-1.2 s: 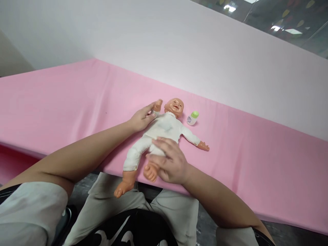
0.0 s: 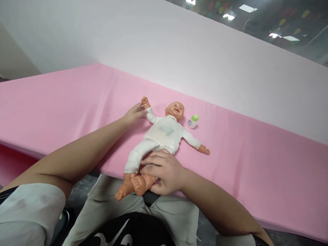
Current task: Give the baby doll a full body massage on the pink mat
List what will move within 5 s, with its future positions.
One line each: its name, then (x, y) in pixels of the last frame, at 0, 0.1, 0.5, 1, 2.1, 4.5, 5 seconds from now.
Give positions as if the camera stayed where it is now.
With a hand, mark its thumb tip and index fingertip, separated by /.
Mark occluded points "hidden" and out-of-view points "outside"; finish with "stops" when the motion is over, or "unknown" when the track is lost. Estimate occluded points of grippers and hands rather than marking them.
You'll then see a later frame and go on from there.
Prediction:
baby doll in white outfit: (165, 133) (166, 132) (165, 132) (165, 133) (166, 131) (159, 126) (162, 124)
right hand: (150, 181)/(141, 172) (153, 173)/(147, 164) (170, 144)/(169, 131) (145, 188)/(148, 177) (157, 159)/(157, 144) (169, 139)/(175, 120) unknown

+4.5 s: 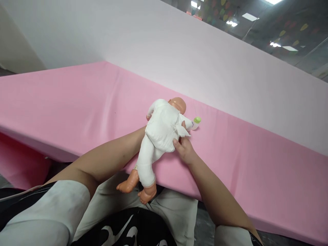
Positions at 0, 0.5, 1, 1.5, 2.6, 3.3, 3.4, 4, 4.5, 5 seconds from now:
baby doll in white outfit: (164, 126) (167, 125) (169, 124) (172, 125) (174, 126) (174, 128) stops

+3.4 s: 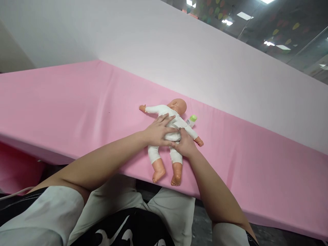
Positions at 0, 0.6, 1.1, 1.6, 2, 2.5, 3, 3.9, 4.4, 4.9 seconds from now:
baby doll in white outfit: (170, 127) (169, 127) (168, 127) (169, 128) (168, 130) (167, 131) stops
left hand: (174, 145)/(176, 128) (169, 129)/(167, 117) (168, 138)/(167, 139) (168, 135)/(166, 137) (167, 136)/(167, 137) (168, 137)/(169, 134) (172, 136)/(173, 133) (171, 137)/(173, 129) (172, 137)/(174, 127) (172, 136)/(174, 122)
right hand: (169, 142)/(176, 128) (170, 141)/(175, 127) (171, 141)/(170, 142) (172, 138)/(171, 136) (173, 138)/(172, 138) (172, 137)/(170, 136) (174, 137)/(173, 129) (173, 138)/(173, 127) (172, 138)/(173, 125) (171, 136)/(174, 124)

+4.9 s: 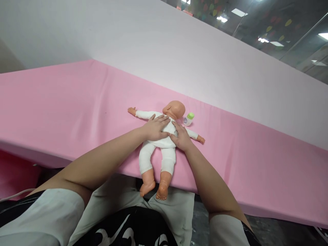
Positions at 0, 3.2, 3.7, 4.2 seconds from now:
baby doll in white outfit: (163, 132) (184, 155) (179, 133) (173, 130)
left hand: (170, 134)/(171, 120) (171, 164)/(180, 141) (175, 138)/(175, 124) (173, 128)/(171, 121)

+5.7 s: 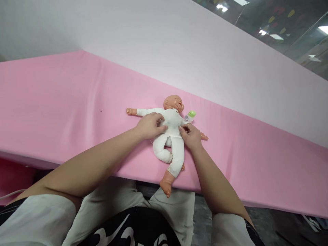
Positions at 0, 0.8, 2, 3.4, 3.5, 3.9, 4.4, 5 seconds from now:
left hand: (168, 127)/(163, 122) (160, 146)/(172, 124) (159, 145)/(168, 124) (168, 133)/(168, 134) (168, 131)/(170, 130) (169, 131)/(170, 129) (169, 133)/(170, 130) (171, 134)/(173, 120)
right hand: (180, 127)/(180, 129) (175, 148)/(173, 124) (170, 148)/(173, 123) (176, 135)/(173, 135) (177, 133)/(174, 131) (176, 134)/(174, 130) (174, 136)/(173, 128) (171, 135)/(174, 121)

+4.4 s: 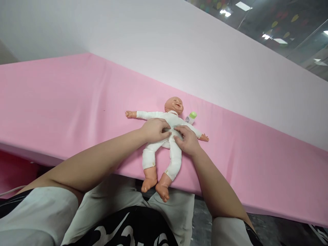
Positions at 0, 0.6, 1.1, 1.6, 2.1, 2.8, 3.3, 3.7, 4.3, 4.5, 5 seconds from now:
baby doll in white outfit: (170, 128) (169, 127) (170, 128) (170, 127) (170, 127) (166, 131) (169, 133) (169, 133) (165, 133) (165, 133) (168, 133)
left hand: (170, 133)/(170, 131) (171, 134)/(174, 120) (171, 132)/(171, 116) (170, 129)/(169, 115) (170, 128)/(168, 115) (165, 116)/(167, 119) (177, 141)/(181, 134) (181, 150)/(187, 141) (166, 119)/(168, 116) (165, 113)/(167, 117) (175, 135)/(178, 122)
right hand: (175, 137)/(173, 129) (172, 136)/(175, 121) (173, 132)/(177, 119) (175, 129)/(179, 119) (176, 131)/(180, 120) (152, 161)/(148, 143) (180, 127)/(179, 120) (184, 129)/(179, 124) (156, 156)/(149, 145) (153, 158)/(149, 141) (181, 127)/(178, 121)

